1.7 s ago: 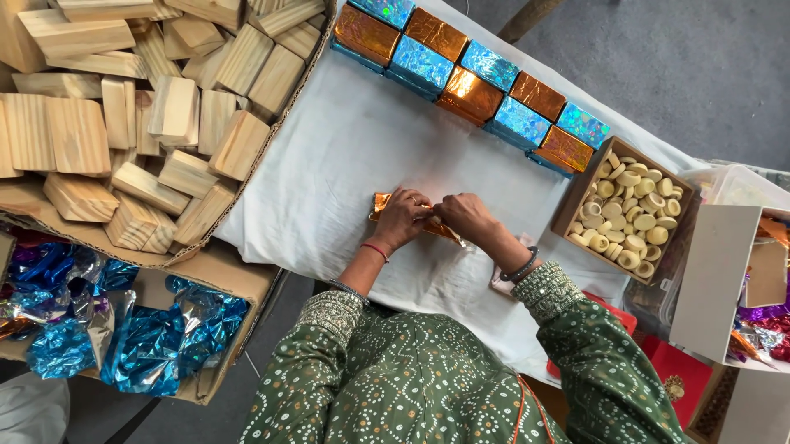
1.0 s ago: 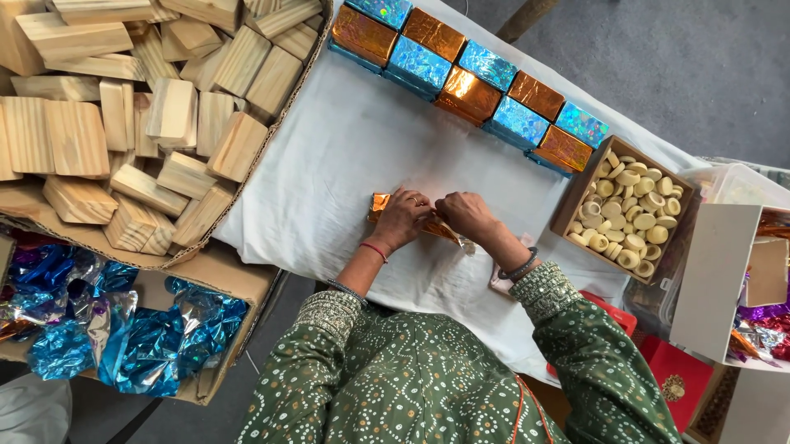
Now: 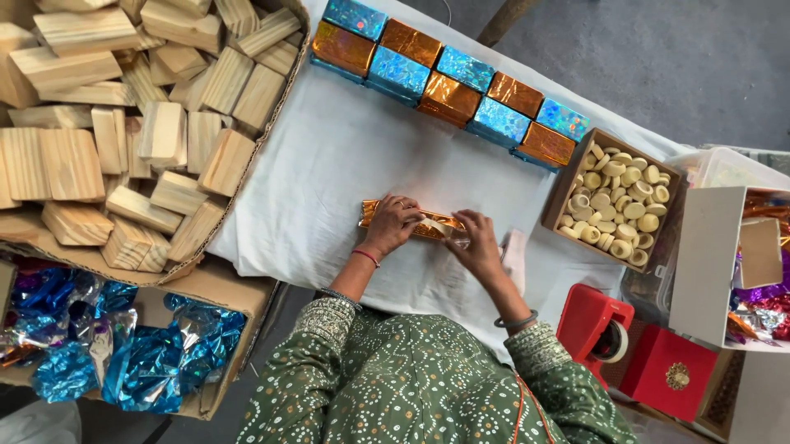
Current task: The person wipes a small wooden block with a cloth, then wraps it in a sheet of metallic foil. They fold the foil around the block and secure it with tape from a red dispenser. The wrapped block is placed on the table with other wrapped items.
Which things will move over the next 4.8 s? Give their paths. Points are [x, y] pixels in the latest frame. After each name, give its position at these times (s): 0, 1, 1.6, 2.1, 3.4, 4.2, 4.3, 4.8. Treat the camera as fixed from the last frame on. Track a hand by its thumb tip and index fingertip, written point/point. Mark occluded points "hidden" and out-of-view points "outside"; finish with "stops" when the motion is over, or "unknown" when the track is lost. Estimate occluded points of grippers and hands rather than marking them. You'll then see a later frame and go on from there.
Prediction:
left hand: [419, 222]/[420, 222] [439, 240]/[443, 222] [444, 243]/[451, 229] stops
right hand: [443, 240]/[454, 213] [451, 237]/[456, 237] [460, 236]/[471, 219] [455, 239]/[456, 230] [461, 238]/[465, 229] [458, 247]/[460, 234] [452, 243]/[458, 232] [448, 239]/[453, 235]

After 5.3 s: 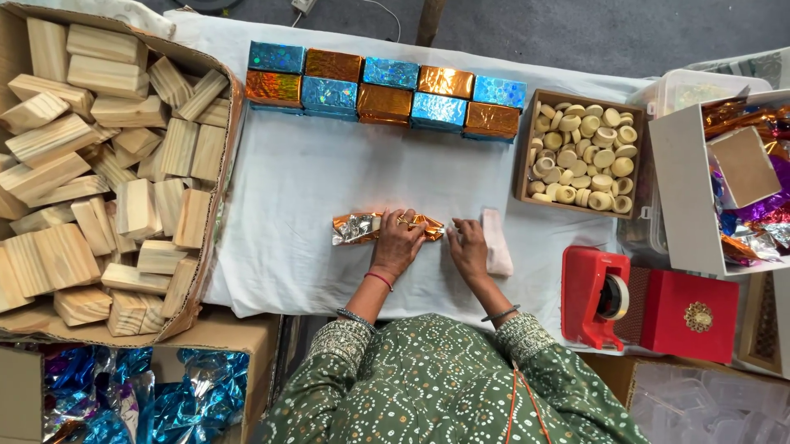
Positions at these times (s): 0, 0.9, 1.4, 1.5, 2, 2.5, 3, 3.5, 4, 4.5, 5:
right hand: [448, 229]/[453, 220] [435, 223]/[435, 221] [427, 224]/[426, 219] [429, 223]/[427, 221] [437, 238]/[425, 224] [427, 237]/[434, 224] [437, 222]/[445, 216] [432, 227]/[433, 222] [424, 227]/[426, 222] [434, 225]/[426, 211] [443, 225]/[445, 220]

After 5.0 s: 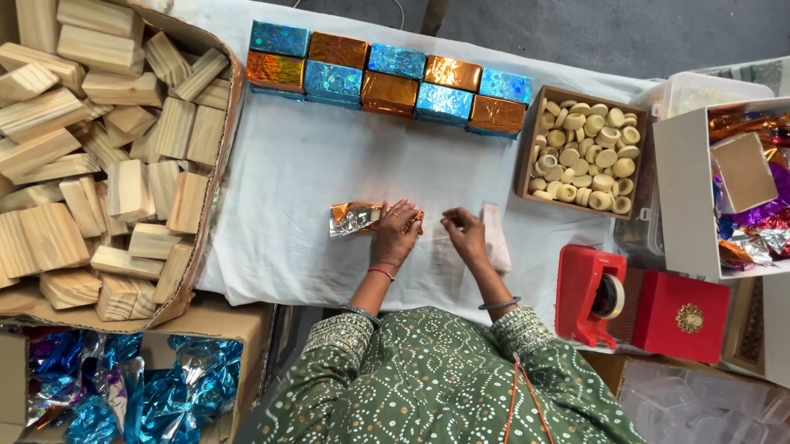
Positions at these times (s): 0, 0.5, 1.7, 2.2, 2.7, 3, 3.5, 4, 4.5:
left hand: [419, 222]/[418, 213] [419, 221]/[417, 218] [413, 222]/[413, 210] [414, 220]/[412, 209] [414, 243]/[414, 223] [417, 256]/[417, 228] [414, 249]/[420, 226] [404, 248]/[419, 229] [407, 247]/[418, 221]
right hand: [443, 219]/[445, 214] [422, 235]/[423, 228] [424, 249]/[420, 232] [423, 227]/[416, 213] [417, 224]/[416, 215] [417, 217]/[417, 213] [416, 214]/[419, 212] [420, 233]/[426, 220] [434, 224]/[437, 216]

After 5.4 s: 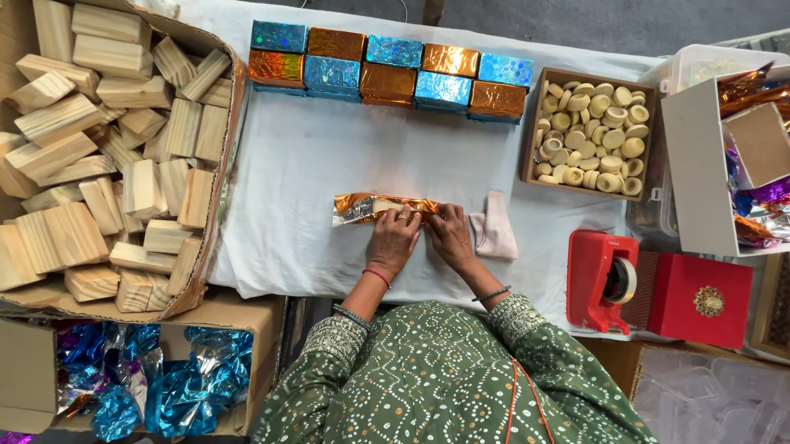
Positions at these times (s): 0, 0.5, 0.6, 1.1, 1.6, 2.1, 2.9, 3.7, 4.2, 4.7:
left hand: [418, 234]/[418, 213] [419, 225]/[420, 206] [419, 224]/[426, 200] [413, 223]/[422, 207] [414, 223]/[423, 208] [409, 226]/[422, 208] [415, 222]/[425, 203] [413, 220]/[416, 194] [413, 216]/[417, 191] [409, 214]/[416, 206]
right hand: [426, 225]/[429, 220] [428, 221]/[442, 205] [429, 220]/[439, 196] [433, 215]/[440, 209] [431, 221]/[426, 209] [435, 214]/[440, 209] [431, 208]/[438, 204] [425, 204]/[429, 197] [423, 208]/[427, 208] [423, 210]/[426, 208]

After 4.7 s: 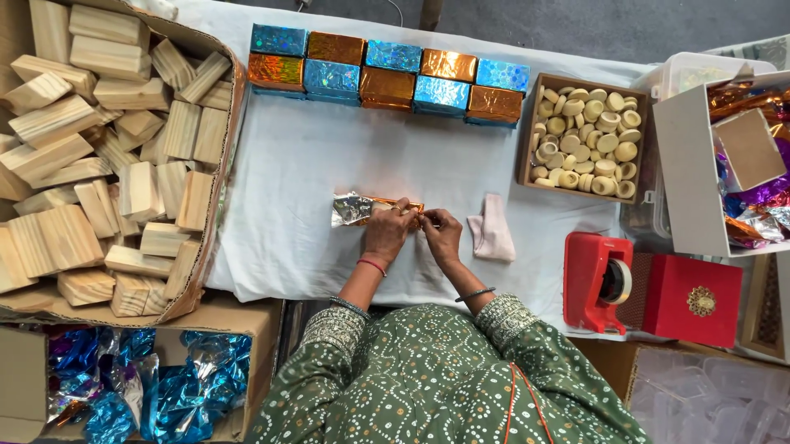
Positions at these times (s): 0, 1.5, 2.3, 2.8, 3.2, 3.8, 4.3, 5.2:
left hand: [407, 219]/[414, 210] [414, 233]/[411, 211] [411, 219]/[419, 209] [408, 221]/[418, 209] [410, 218]/[421, 210] [411, 217]/[415, 203] [411, 236]/[413, 215] [411, 233]/[409, 208]

